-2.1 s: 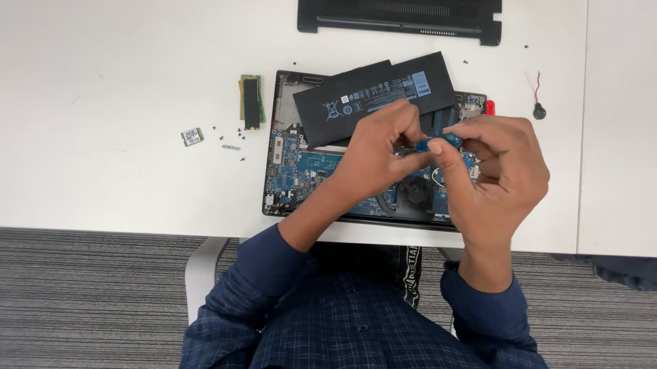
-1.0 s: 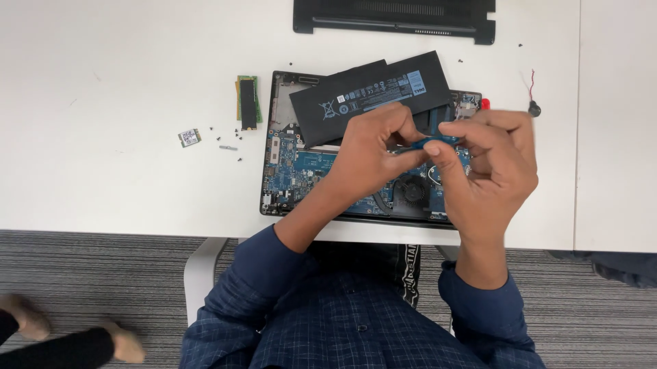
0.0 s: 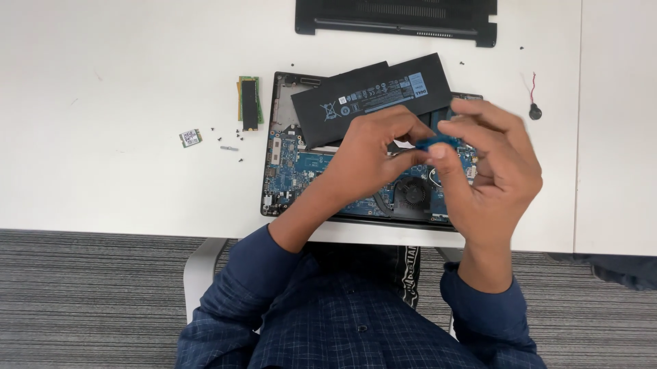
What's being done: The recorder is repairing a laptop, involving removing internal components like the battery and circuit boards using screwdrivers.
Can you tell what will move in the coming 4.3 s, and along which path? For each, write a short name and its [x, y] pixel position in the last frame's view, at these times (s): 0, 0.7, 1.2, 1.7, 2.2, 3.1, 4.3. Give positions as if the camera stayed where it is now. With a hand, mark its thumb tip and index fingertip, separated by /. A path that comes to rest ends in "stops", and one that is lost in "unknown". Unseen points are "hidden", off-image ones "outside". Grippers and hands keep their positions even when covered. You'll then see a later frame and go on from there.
blue-handled screwdriver: [431, 144] [428, 144] [437, 139] [486, 149] [494, 148] [395, 135] [367, 139]
left hand: [431, 156]/[430, 137] [434, 163]/[423, 136] [422, 156]/[426, 132] [380, 143]/[386, 146] [395, 148]/[393, 149] [302, 160]/[299, 154] [256, 164]/[253, 154]
right hand: [432, 145]/[448, 122] [431, 141]/[451, 118] [440, 137]/[450, 115] [503, 132]/[542, 122] [509, 130]/[549, 114] [370, 129]/[371, 117] [344, 133]/[348, 129]

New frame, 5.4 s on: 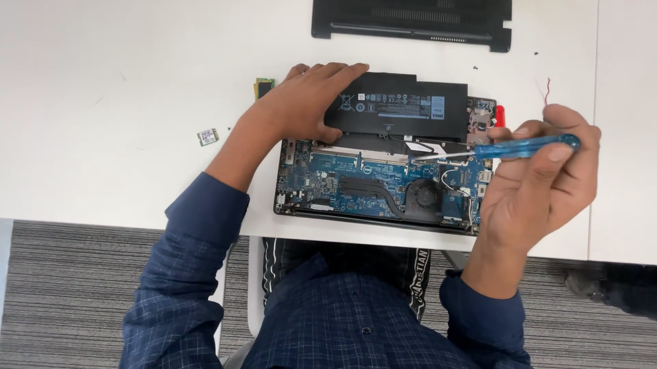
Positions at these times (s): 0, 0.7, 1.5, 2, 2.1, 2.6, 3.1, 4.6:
blue-handled screwdriver: [498, 151] [368, 126] [345, 127] [342, 126] [340, 126] [336, 127] [337, 132] [337, 123]
black laptop battery: [395, 107] [371, 114] stops
left hand: [335, 139]/[361, 64] [353, 139]/[364, 124] [336, 140]/[346, 131] [337, 139]/[343, 134] [336, 138]/[343, 133] [335, 137]/[342, 122] [340, 136]/[338, 128] [346, 137]/[344, 121]
right hand: [557, 148]/[537, 123] [383, 123]/[390, 99] [343, 127]/[350, 101] [344, 123]/[343, 98] [339, 121]/[339, 97] [332, 121]/[330, 104] [328, 131]/[332, 102] [339, 119]/[330, 100]

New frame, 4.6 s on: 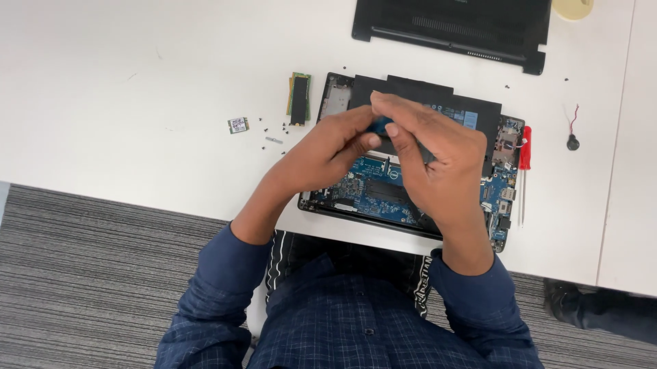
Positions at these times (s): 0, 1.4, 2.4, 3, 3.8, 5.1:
blue-handled screwdriver: [380, 126] [378, 129] [381, 137] [380, 137] [413, 140] [375, 158]
left hand: [385, 141]/[384, 124] [385, 142]/[370, 131] [392, 147]/[378, 126] [334, 146]/[355, 148] [334, 139]/[329, 138] [293, 165]/[303, 149]
right hand: [386, 123]/[379, 102] [366, 140]/[380, 108] [380, 131]/[389, 98] [388, 137]/[395, 116] [428, 138]/[450, 114] [387, 155]/[409, 129]

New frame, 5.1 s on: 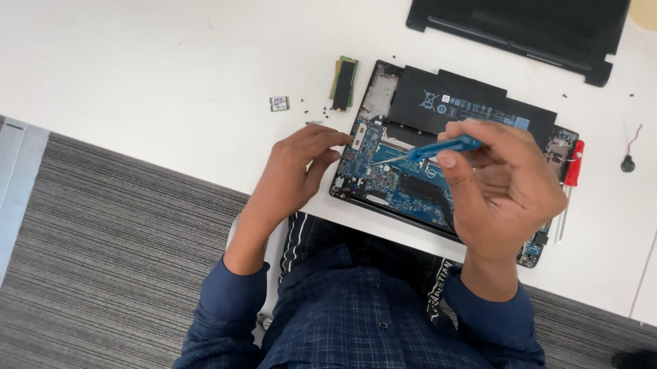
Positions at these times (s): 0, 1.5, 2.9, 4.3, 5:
blue-handled screwdriver: [427, 152] [375, 167] [372, 176] [374, 174] [374, 180]
left hand: [333, 152]/[345, 136] [360, 172]/[375, 155] [368, 181]/[371, 167] [368, 180]/[367, 173] [367, 186]/[360, 178]
right hand: [441, 150]/[468, 126] [378, 168]/[388, 149] [372, 179]/[370, 165] [372, 181]/[382, 168] [365, 198]/[382, 176]

